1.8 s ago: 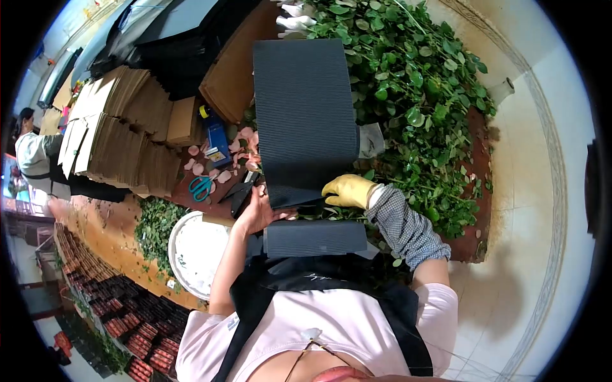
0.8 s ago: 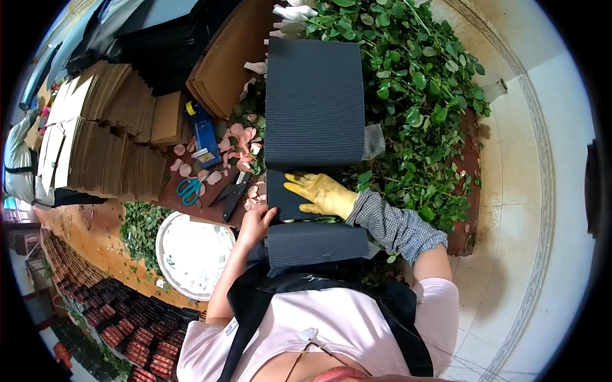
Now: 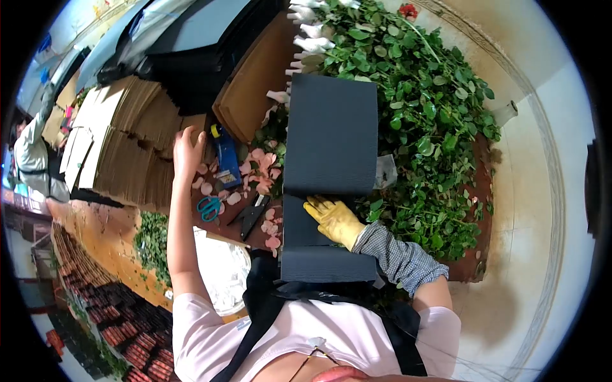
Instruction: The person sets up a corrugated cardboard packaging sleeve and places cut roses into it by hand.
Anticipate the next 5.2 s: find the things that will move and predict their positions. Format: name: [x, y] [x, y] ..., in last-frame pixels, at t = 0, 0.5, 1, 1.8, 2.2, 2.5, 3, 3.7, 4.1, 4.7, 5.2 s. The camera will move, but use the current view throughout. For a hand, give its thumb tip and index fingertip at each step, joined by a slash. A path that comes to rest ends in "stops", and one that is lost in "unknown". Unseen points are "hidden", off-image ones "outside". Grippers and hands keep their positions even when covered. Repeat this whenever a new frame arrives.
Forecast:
black corrugated cardboard sheet: [330, 186] [315, 182] [325, 187] [325, 183] [321, 181] [328, 193] stops
small brown cardboard piece: [193, 130] [195, 133] [283, 227] [312, 221] [312, 218] [314, 218] [313, 216] [315, 220] [317, 223] [316, 214] [316, 214]
pink rose with leafy stem: hidden hidden hidden hidden hidden hidden [412, 92] [429, 114] [391, 203] [403, 256] [389, 253]
white mesh bud sleeve: hidden hidden hidden hidden hidden hidden hidden [366, 65] [269, 235] [311, 240] [311, 241]
left hand: [202, 133]/[193, 128] [201, 147]/[181, 130] [281, 215]/[288, 221] [306, 237]/[299, 228] [309, 236]/[302, 228] [311, 238]/[304, 230] [312, 239]/[306, 227] [313, 235]/[304, 228] [315, 228]/[309, 220] [309, 245]/[310, 235] [311, 246]/[311, 235]
right hand: [321, 225]/[309, 205] [320, 217]/[307, 204] [321, 216]/[307, 203] [319, 225]/[314, 211] [332, 192]/[328, 165] [330, 188]/[328, 178] [406, 97]/[411, 91] [435, 127]/[440, 121] [435, 179]/[434, 179] [405, 209]/[409, 191] [439, 165]/[440, 152]

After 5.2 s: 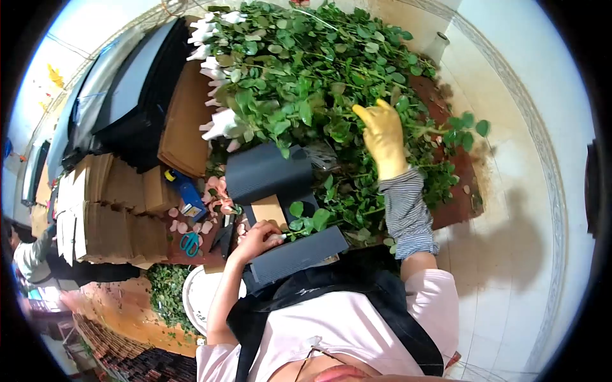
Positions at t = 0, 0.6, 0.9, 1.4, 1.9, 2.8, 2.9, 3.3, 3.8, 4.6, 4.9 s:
pink rose with leafy stem: [339, 119] [333, 201] [334, 204] [326, 211] stops
pink rose with leafy stem: hidden hidden hidden hidden [320, 136] [342, 192] [340, 199] [330, 202] stops
pink rose with leafy stem: hidden hidden hidden hidden hidden hidden hidden hidden [352, 75] [338, 192] [333, 200]
white mesh bud sleeve: [222, 124] [250, 209] hidden hidden hidden hidden hidden hidden hidden hidden hidden
white mesh bud sleeve: hidden [237, 162] [237, 162] [237, 162] [237, 162] [263, 207] [259, 213] hidden hidden hidden hidden
white mesh bud sleeve: hidden hidden hidden hidden hidden hidden hidden hidden [270, 30] [260, 205] [257, 206]
left hand: [281, 243]/[278, 233] [279, 240]/[277, 234] [276, 242]/[271, 219] [275, 240]/[263, 216] [276, 232]/[273, 209] [275, 235]/[274, 221] [275, 235]/[275, 224] [275, 232]/[273, 221] [274, 231]/[270, 221] [275, 231]/[267, 213] [275, 229]/[268, 210]
right hand: [363, 119]/[355, 107] [373, 191]/[363, 189] [370, 203]/[364, 195] [326, 128]/[326, 123] [330, 138]/[325, 130] [375, 186]/[370, 184] [362, 195]/[358, 193] [338, 152]/[334, 132] [383, 98]/[382, 91] [356, 188]/[353, 189] [345, 202]/[341, 197]

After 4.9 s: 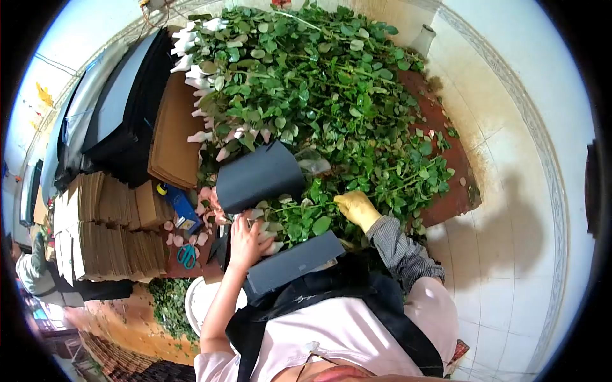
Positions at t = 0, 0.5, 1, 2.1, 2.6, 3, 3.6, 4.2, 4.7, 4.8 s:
pink rose with leafy stem: [326, 225] [326, 225] [326, 225] [326, 225] [326, 225] [326, 225] [321, 229] [320, 224] [301, 229] [309, 230]
pink rose with leafy stem: hidden hidden [307, 87] [332, 193] [325, 195] [310, 189] stops
white mesh bud sleeve: [272, 248] [272, 248] [272, 248] [272, 248] [272, 248] [272, 248] [268, 248] [266, 248] [239, 262] hidden
left hand: [270, 237]/[261, 219] [270, 239]/[260, 222] [272, 237]/[259, 223] [271, 236]/[261, 220] [270, 236]/[262, 221] [261, 243]/[248, 223] [261, 247]/[256, 255] [263, 252]/[259, 254] [237, 243]/[236, 251] [255, 237]/[248, 243]
right hand: [339, 204]/[335, 199] [312, 119]/[309, 101] [325, 105]/[320, 81] [384, 193]/[370, 186] [365, 198]/[353, 171] [360, 201]/[352, 177] [284, 242]/[280, 236] [284, 245]/[287, 239] [271, 239]/[271, 232] [281, 239]/[282, 230]

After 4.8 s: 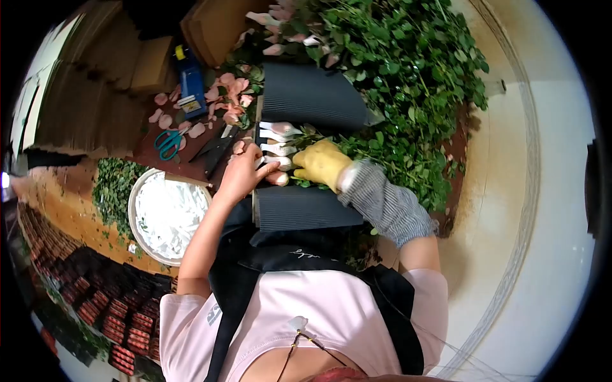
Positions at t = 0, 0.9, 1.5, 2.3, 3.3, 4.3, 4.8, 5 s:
pink rose with leafy stem: [342, 154] [340, 154] [338, 154] [338, 154] [338, 154] [333, 149] [331, 146] [333, 144]
pink rose with leafy stem: [342, 144] [342, 144] [342, 141] [342, 142] [347, 138] [334, 136] stops
pink rose with leafy stem: [349, 138] [349, 138] [349, 138] [348, 136] [341, 132] stops
white mesh bud sleeve: [278, 149] [228, 133] hidden hidden hidden hidden hidden hidden
white mesh bud sleeve: [280, 128] [280, 128] [280, 128] [196, 164] hidden hidden hidden hidden
left hand: [273, 160]/[258, 161] [214, 134]/[218, 139] [260, 131]/[255, 134] [190, 164]/[190, 172] [262, 153]/[261, 145] [258, 160]/[263, 152] [277, 174]/[277, 164] [277, 167]/[275, 161]
right hand: [299, 175]/[303, 165] [299, 154]/[305, 152] [305, 141]/[306, 142] [300, 139]/[307, 140] [300, 141]/[307, 138] [291, 168]/[293, 152] [292, 152]/[291, 138] [293, 150]/[294, 140]

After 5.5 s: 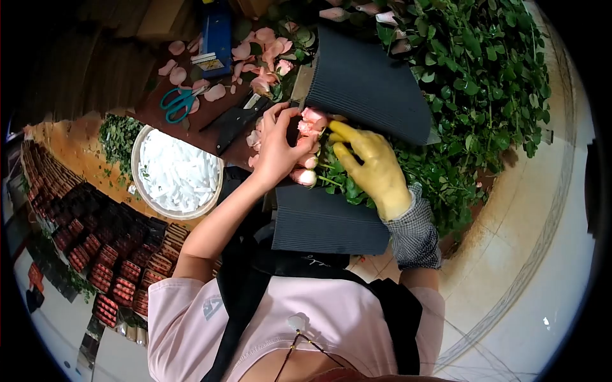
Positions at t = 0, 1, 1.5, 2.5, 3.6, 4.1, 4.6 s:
black corrugated cardboard sheet: [361, 115] [361, 115] [361, 115] [361, 115] [357, 121] [368, 180] [343, 153]
left hand: [311, 137]/[298, 115] [298, 137]/[303, 126] [290, 123]/[290, 118] [287, 109]/[284, 108] [318, 169]/[310, 156] [312, 165]/[310, 153] [205, 88]/[197, 77]
right hand: [333, 151]/[332, 127] [328, 140]/[333, 127] [327, 139]/[334, 127] [328, 138]/[334, 125] [429, 117]/[426, 95] [453, 204]/[430, 157] [327, 163]/[330, 125]

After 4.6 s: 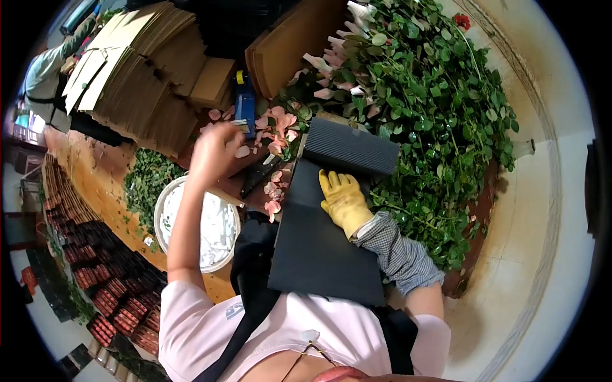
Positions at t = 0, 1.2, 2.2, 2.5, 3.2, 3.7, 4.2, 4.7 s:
small brown cardboard piece: [212, 80] [315, 196] [319, 186] [321, 188] [328, 188] stops
pink rose with leafy stem: hidden hidden hidden hidden hidden [422, 110] [430, 123] [421, 122]
left hand: [243, 137]/[237, 131] [312, 195]/[304, 197] [327, 217]/[319, 221] [322, 202]/[316, 197] [326, 211]/[324, 202] [323, 205]/[321, 196] [328, 206]/[323, 197] [329, 205]/[323, 197]
right hand: [324, 201]/[324, 172] [329, 188]/[329, 183] [317, 214]/[321, 173] [327, 200]/[325, 179] [394, 213]/[399, 212] [424, 121]/[426, 120] [446, 173]/[451, 164] [411, 162]/[410, 157]

